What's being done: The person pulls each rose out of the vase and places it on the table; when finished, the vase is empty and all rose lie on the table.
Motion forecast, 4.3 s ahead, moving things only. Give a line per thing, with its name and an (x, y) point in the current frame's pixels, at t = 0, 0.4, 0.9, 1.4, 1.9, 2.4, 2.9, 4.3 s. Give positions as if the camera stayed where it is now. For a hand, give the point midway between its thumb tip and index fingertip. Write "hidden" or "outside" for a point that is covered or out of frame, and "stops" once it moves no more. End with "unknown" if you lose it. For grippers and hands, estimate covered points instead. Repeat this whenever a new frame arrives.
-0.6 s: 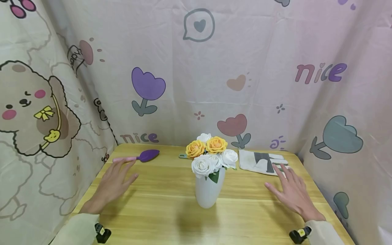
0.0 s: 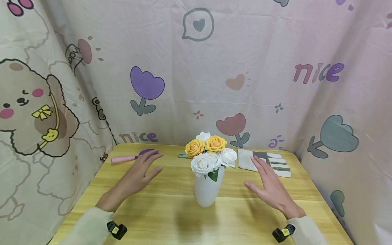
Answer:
yellow rose: (195, 148) (195, 148) (195, 148) (193, 145) (177, 114) (171, 108) (135, 87) (107, 170)
left hand: (158, 162) (176, 165) (190, 168) (190, 162) (184, 134) (181, 125) (151, 106) (98, 187)
right hand: (246, 172) (229, 174) (213, 181) stops

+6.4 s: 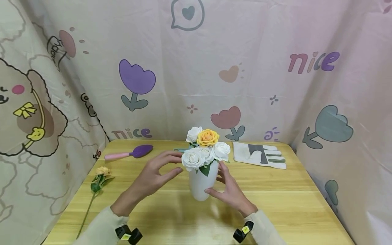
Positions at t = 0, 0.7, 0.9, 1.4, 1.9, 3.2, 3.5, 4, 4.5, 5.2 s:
white rose: (192, 159) (190, 155) (183, 150) (160, 122) (156, 110) (115, 110) (114, 129) (121, 159) (127, 166) (126, 166)
left hand: (179, 169) (189, 165) (184, 158) (173, 140) (176, 130) (127, 132) (117, 151) (111, 181) (116, 187) (115, 185)

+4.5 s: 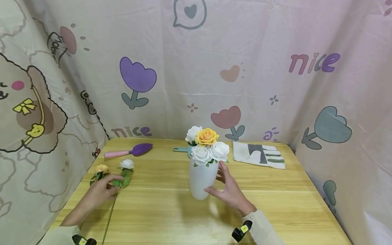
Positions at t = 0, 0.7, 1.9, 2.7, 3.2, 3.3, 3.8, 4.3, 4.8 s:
white rose: (194, 133) (194, 133) (194, 133) (194, 133) (195, 133) (194, 133) (194, 122) (194, 121) (179, 116)
left hand: (115, 185) (115, 183) (147, 157) (189, 151) (192, 149) (192, 149) (187, 139) (185, 135) (183, 127)

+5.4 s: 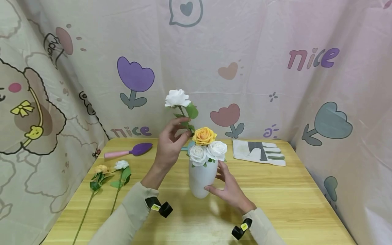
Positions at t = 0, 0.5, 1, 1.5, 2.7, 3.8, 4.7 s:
white rose: (178, 99) (141, 81) (111, 84) (132, 123) (145, 162) stops
left hand: (185, 127) (165, 110) (134, 112) (135, 149) (136, 183) (151, 163) (189, 170)

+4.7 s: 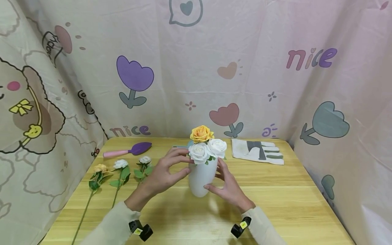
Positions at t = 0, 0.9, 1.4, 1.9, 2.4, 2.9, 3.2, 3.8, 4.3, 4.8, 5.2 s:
white rose: (199, 152) (190, 135) (188, 129) (193, 131) (182, 117) (172, 109) (173, 106) (175, 107) (158, 93) (115, 73) (126, 101)
left hand: (188, 169) (189, 150) (192, 146) (194, 146) (190, 136) (182, 129) (185, 132) (186, 135) (172, 123) (140, 108) (136, 131)

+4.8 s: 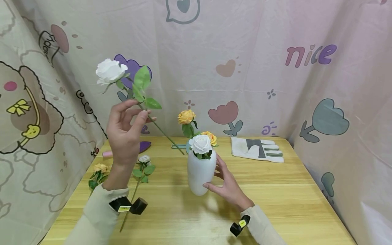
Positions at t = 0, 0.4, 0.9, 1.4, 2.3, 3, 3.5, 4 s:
white rose: (111, 72) (123, 100) (155, 138) (164, 157) (166, 161) stops
left hand: (137, 108) (134, 130) (149, 163) (154, 179) (156, 177) (178, 166) (187, 166) (187, 166)

